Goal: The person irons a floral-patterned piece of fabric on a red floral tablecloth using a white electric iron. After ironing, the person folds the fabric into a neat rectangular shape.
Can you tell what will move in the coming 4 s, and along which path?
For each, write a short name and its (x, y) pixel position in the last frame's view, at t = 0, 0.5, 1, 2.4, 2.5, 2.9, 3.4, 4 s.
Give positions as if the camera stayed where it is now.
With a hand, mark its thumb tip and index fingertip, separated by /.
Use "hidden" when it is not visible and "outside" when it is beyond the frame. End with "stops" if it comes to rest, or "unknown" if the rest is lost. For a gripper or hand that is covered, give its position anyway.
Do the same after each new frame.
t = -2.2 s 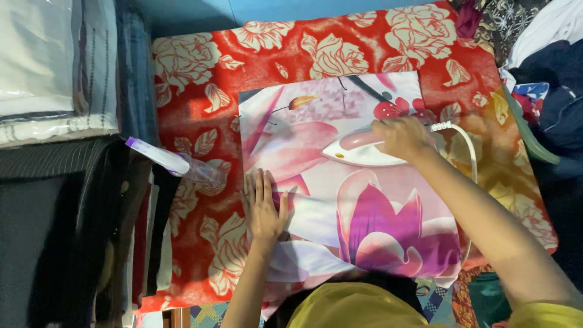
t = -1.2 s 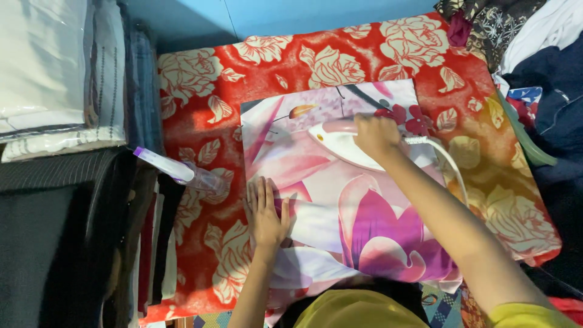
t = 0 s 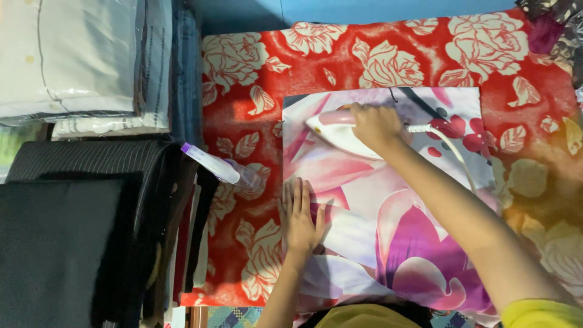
white and pink electric iron: (355, 133) (320, 134) (333, 121) (398, 119) (403, 121) (437, 128) (461, 130) (461, 120)
right hand: (358, 119)/(359, 113) (323, 124)/(323, 117) (338, 109)/(339, 103) (402, 105)/(409, 102) (413, 109)/(418, 106) (442, 118)/(453, 108) (466, 122)/(477, 114) (468, 107)/(478, 102)

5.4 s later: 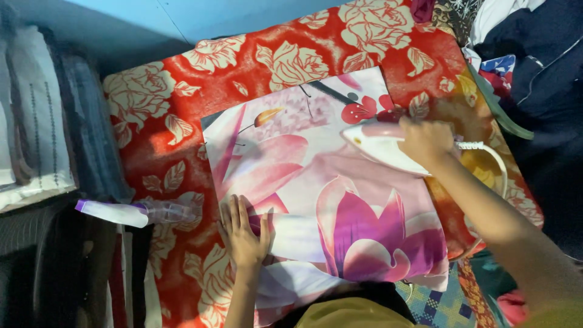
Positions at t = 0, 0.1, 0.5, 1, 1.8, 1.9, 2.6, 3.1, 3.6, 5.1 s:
white and pink electric iron: (397, 147) (396, 141) (386, 136) (386, 153) (371, 138) (384, 122) (299, 124) (261, 136) (311, 117) (295, 111)
right hand: (403, 138)/(412, 130) (394, 132)/(408, 124) (384, 126)/(397, 118) (392, 152)/(386, 135) (372, 128)/(378, 118) (387, 111)/(398, 103) (299, 111)/(301, 106) (260, 122)/(260, 118) (315, 106)/(315, 97) (292, 101)/(297, 91)

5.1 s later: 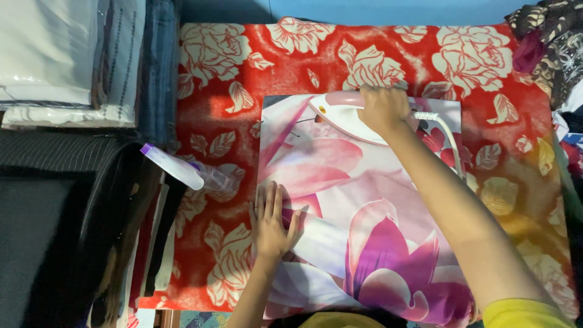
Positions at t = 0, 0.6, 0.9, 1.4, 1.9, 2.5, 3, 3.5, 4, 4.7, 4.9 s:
white and pink electric iron: (359, 117) (321, 118) (303, 122) (301, 129) (347, 128) (436, 147) (512, 194) (530, 200) stops
pink floral fabric: (364, 200) (364, 200) (364, 200) (364, 200) (364, 200) (364, 200) (364, 200) (358, 208) (384, 204) (374, 131) (362, 158)
left hand: (301, 211)/(281, 186) (300, 212)/(280, 187) (299, 213)/(280, 188) (299, 214)/(280, 189) (298, 214)/(281, 190) (297, 213)/(280, 190) (282, 210)/(257, 194) (266, 203)/(261, 210) (251, 131)/(257, 144) (260, 152)/(256, 159) (263, 195)/(259, 195)
right hand: (361, 107)/(370, 98) (324, 105)/(330, 98) (307, 110)/(310, 104) (305, 119)/(308, 113) (355, 112)/(357, 109) (457, 126)/(459, 127) (520, 173)/(557, 172) (446, 214)/(454, 212) (551, 134)/(548, 128) (485, 176)/(494, 173) (457, 211)/(466, 209)

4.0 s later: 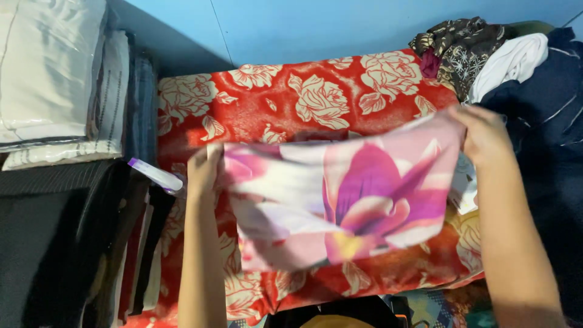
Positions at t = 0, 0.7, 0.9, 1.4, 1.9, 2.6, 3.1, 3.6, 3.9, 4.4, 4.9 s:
pink floral fabric: (339, 193) (324, 136) (325, 165) (330, 195) (334, 196) (332, 203) (335, 201) (329, 190) stops
left hand: (216, 147)/(223, 158) (230, 168)/(228, 175) (240, 209)/(238, 211) (253, 210)/(233, 205) (247, 246)/(261, 228) (255, 193)/(254, 161) (247, 160)/(237, 159) (276, 217)/(265, 206) (249, 206)/(237, 204) (252, 225)/(242, 235) (243, 227)/(237, 229)
right hand: (455, 112)/(454, 108) (426, 159)/(434, 156) (419, 199)/(429, 198) (408, 192)/(414, 184) (435, 229)/(421, 221) (410, 181)/(406, 166) (397, 129)/(409, 134) (376, 189)/(388, 186) (413, 200)/(416, 187) (421, 205)/(431, 212) (421, 202)/(430, 209)

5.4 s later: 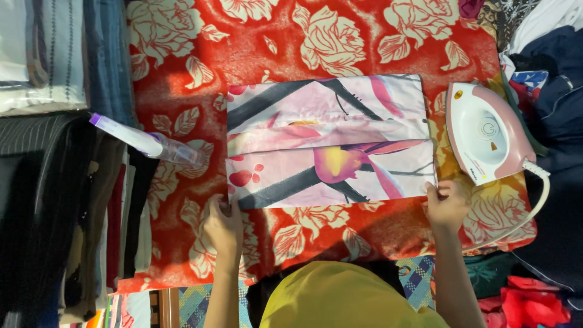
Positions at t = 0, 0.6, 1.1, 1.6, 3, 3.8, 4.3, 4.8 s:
pink floral fabric: (330, 142) (328, 140) (329, 136) (332, 136) (326, 128) (335, 136) (331, 158) (323, 128)
left hand: (237, 196)/(222, 197) (226, 172)/(218, 164) (251, 144)/(225, 136) (245, 118)/(234, 125) (307, 177)/(303, 138) (235, 200)/(250, 178) (227, 201)/(242, 186) (229, 152)/(225, 154)
right hand: (426, 184)/(440, 187) (446, 156)/(447, 146) (414, 130)/(428, 122) (415, 109)/(425, 104) (308, 176)/(302, 153) (446, 175)/(435, 156) (434, 178)/(426, 165) (421, 121)/(424, 120)

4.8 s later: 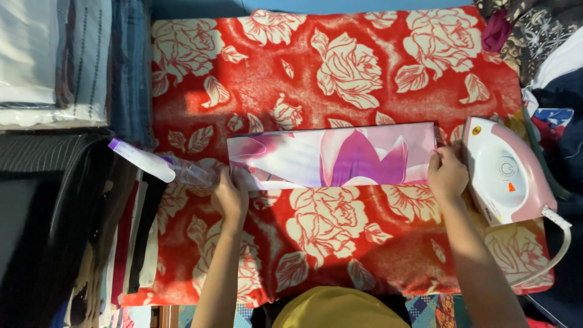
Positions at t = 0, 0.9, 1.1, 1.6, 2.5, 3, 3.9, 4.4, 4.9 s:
white and pink electric iron: (507, 170) (507, 170) (507, 170) (500, 171) (247, 161) (319, 164) (500, 182) (511, 179) (511, 179)
left hand: (238, 171)/(234, 172) (317, 179)/(313, 149) (307, 164)/(287, 145) (261, 177)/(242, 162) (227, 194)/(221, 171) (277, 157)/(262, 132) (270, 153)/(259, 130) (253, 156)/(236, 153) (243, 137)/(238, 131)
right hand: (432, 154)/(435, 152) (316, 164)/(315, 155) (341, 159)/(349, 137) (500, 152)/(532, 150) (240, 145)/(231, 122) (316, 150)/(316, 136) (511, 167)/(517, 146) (327, 174)/(343, 147) (422, 136)/(422, 134)

